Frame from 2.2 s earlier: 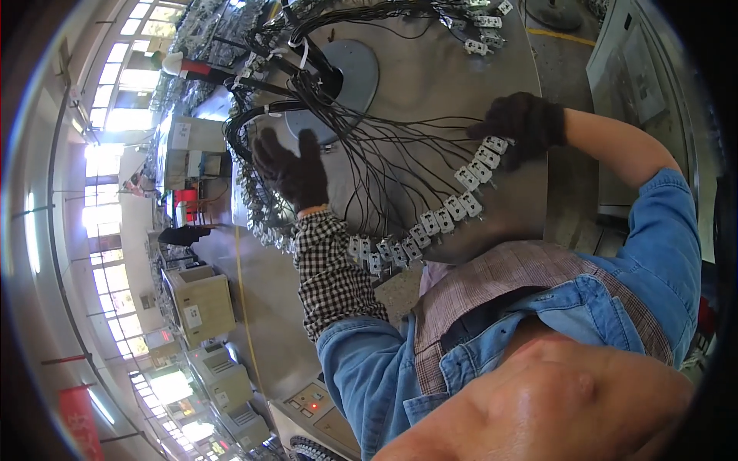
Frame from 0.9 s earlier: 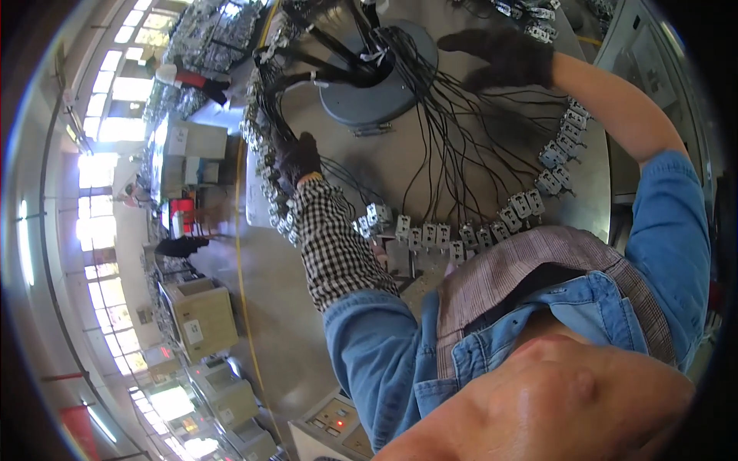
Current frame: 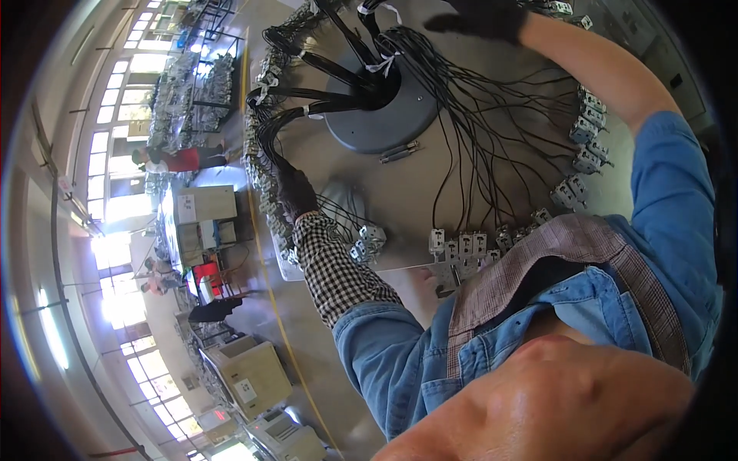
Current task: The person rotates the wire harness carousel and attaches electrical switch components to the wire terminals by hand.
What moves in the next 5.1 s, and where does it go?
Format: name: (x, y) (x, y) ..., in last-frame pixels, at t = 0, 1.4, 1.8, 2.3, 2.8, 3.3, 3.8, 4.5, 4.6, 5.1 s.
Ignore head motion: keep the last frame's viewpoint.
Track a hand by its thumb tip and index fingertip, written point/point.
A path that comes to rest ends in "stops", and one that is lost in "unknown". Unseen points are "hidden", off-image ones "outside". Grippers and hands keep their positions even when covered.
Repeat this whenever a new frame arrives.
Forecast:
wire harness carousel with round grey base: (376, 86) (412, 81) (404, 78) (404, 85) stops
bundle of black wires with metal switches: (490, 144) (427, 226) (424, 219) (423, 219) (432, 222) stops
bundle of black wires with metal switches: (542, 9) (576, 100) (567, 75) (558, 48) (560, 58) (545, 75) (549, 79) (547, 92) stops
bundle of black wires with metal switches: hidden hidden (348, 7) outside outside hidden hidden hidden hidden hidden
left hand: (296, 174)/(268, 150) (315, 151)/(290, 126) (330, 150)/(311, 132) (403, 124)/(340, 121) (601, 141)/(571, 108) (608, 176)/(588, 147) (607, 164)/(588, 147) (611, 187)/(593, 170) (607, 193)/(590, 176) (612, 190)/(597, 166)
right hand: (437, 21)/outside (389, 168)/(390, 148) (381, 172)/(396, 141) (590, 64)/(572, 17) (599, 93)/(575, 59) (600, 133)/(593, 112) (596, 134)/(589, 108) (615, 177)/(595, 157) (610, 165)/(589, 149) (612, 167)/(595, 149)

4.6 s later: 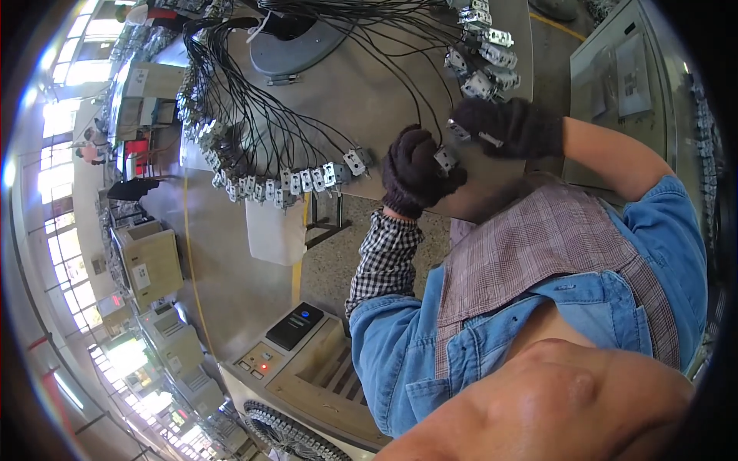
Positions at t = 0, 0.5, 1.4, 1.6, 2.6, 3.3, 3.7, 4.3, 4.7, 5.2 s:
bundle of black wires with metal switches: (421, 48) (417, 49) (420, 49) (420, 52) (421, 50) (422, 40) (420, 33) (410, 49) stops
left hand: (461, 169)/(436, 139) (466, 167)/(444, 129) (473, 166)/(453, 126) (478, 160)/(457, 128) (455, 164)/(437, 132) (484, 115)/(449, 98) (483, 104)/(451, 89) (485, 129)/(459, 108) (474, 118)/(446, 94) (486, 117)/(450, 75)
right hand: (484, 146)/(452, 115) (470, 140)/(446, 112) (472, 151)/(460, 123) (471, 149)/(455, 118) (474, 158)/(460, 110) (495, 75)/(480, 41) (501, 72)/(481, 40) (475, 86)/(459, 66) (466, 108)/(448, 85) (489, 81)/(472, 68)

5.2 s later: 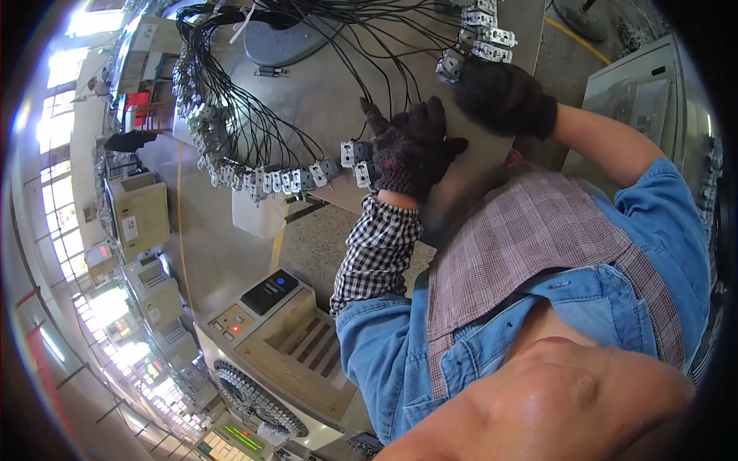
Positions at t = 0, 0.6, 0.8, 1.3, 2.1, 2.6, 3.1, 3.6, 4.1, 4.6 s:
bundle of black wires with metal switches: (394, 58) (393, 62) (392, 62) (387, 65) (374, 74) (366, 76) (359, 75) (356, 71) (358, 72) (370, 65)
left hand: (462, 143)/(431, 97) (466, 145)/(442, 111) (461, 140)/(433, 109) (473, 116)/(441, 87) (447, 126)/(425, 105) (460, 131)/(414, 91) (476, 138)/(414, 93) (466, 112)/(434, 84) (473, 114)/(436, 93) (485, 94)/(451, 67)
right hand: (475, 105)/(457, 90) (449, 80)/(447, 61) (458, 91)/(451, 74) (480, 105)/(465, 65) (456, 106)/(440, 78) (461, 122)/(429, 91) (456, 88)/(425, 68) (456, 84)/(435, 67) (463, 53)/(431, 18) (487, 48)/(460, 31)

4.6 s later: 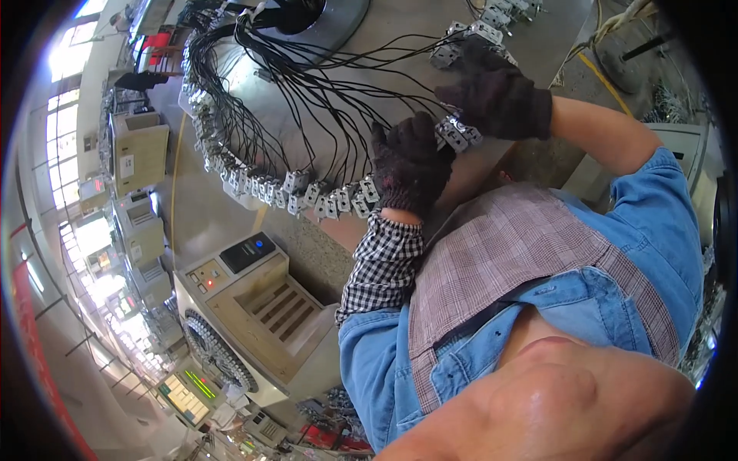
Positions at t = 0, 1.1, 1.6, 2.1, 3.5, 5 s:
left hand: (452, 148)/(425, 117) (453, 139)/(429, 108) (446, 138)/(412, 107) (465, 140)/(407, 89) (481, 110)/(441, 77) (482, 121)/(440, 87)
right hand: (467, 104)/(444, 83) (456, 142)/(424, 106) (457, 146)/(423, 110) (471, 119)/(439, 64) (481, 88)/(467, 45) (478, 104)/(445, 81)

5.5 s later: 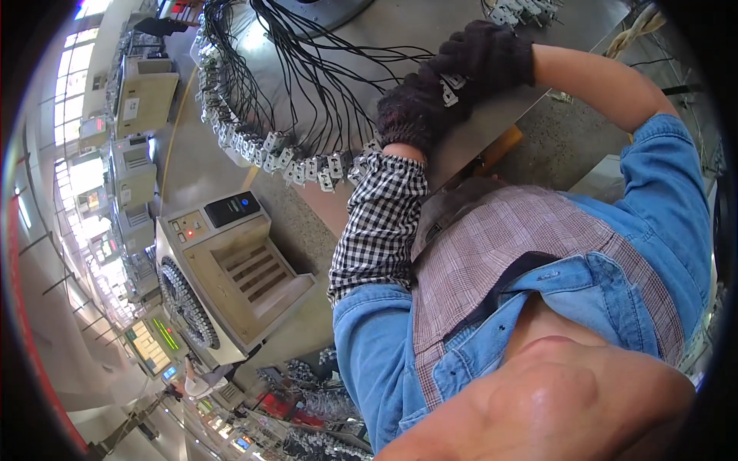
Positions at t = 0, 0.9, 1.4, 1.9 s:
bundle of black wires with metal switches: (337, 81) (329, 87) (327, 98) (329, 96)
left hand: (449, 100)/(425, 77) (402, 164)/(353, 121) (398, 169)/(363, 134) (402, 158)/(375, 121)
right hand: (463, 104)/(428, 72) (415, 140)/(382, 95) (392, 163)/(377, 125) (400, 156)/(387, 120)

